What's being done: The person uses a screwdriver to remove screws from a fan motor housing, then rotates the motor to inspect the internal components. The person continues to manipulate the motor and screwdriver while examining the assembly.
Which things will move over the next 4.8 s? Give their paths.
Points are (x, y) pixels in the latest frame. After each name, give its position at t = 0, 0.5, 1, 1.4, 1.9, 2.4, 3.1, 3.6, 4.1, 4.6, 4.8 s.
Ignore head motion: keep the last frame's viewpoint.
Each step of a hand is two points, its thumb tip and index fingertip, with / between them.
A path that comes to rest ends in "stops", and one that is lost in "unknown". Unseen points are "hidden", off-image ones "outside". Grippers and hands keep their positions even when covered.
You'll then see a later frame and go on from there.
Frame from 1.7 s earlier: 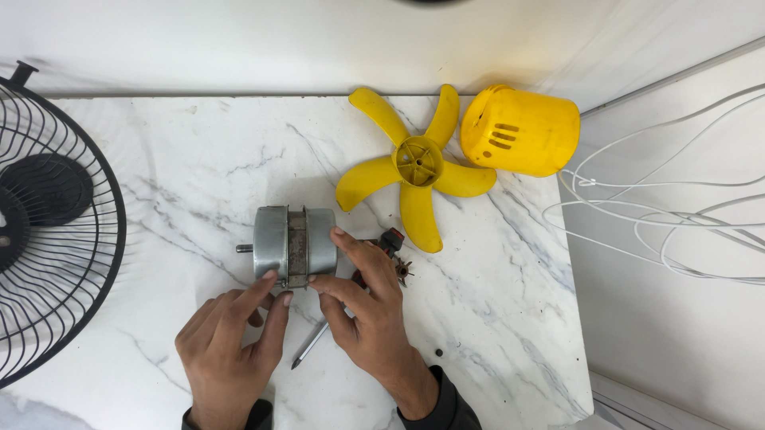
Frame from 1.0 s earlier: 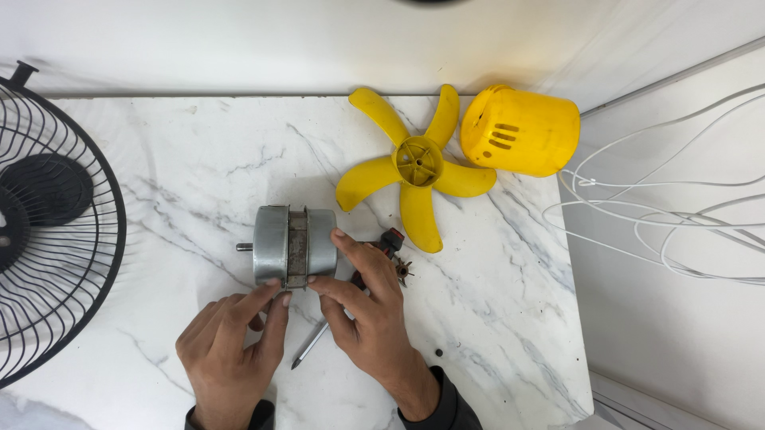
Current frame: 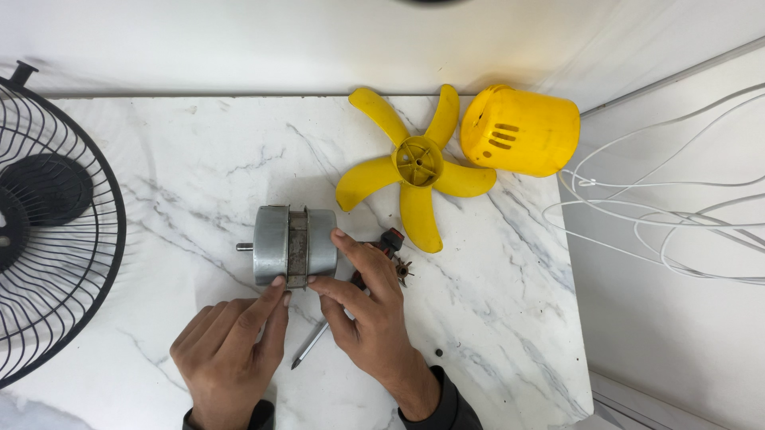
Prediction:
left hand: (283, 298)/(274, 286) (281, 295)/(272, 297) (279, 298)/(272, 291) (279, 296)/(274, 292) (281, 296)/(274, 297) (281, 295)/(274, 304) (285, 295)/(272, 300) (283, 297)/(274, 308) (285, 291)/(274, 296) (282, 291)/(273, 301) (282, 293)/(273, 304)

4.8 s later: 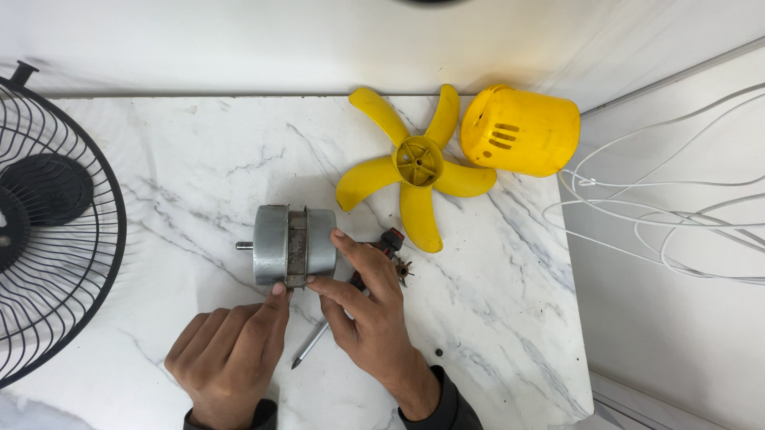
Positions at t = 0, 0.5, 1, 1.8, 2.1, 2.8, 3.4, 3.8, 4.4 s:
screwdriver with black and red handle: (323, 328) (323, 328) (323, 328) (323, 328) (323, 328) (323, 328) (323, 328) (323, 328) (342, 306)
left hand: (283, 293)/(273, 303) (285, 293)/(274, 279) (286, 287)/(270, 289) (284, 285)/(271, 275) (284, 286)/(273, 280) (284, 290)/(270, 303) (280, 295)/(265, 298) (312, 299)/(250, 272) (312, 275)/(263, 242)
right hand: (328, 293)/(315, 283) (328, 293)/(316, 283) (328, 293)/(315, 282) (325, 290)/(312, 279) (326, 290)/(311, 281) (326, 289)/(314, 279) (322, 288)/(311, 280) (375, 290)/(364, 292) (364, 293)/(350, 284)

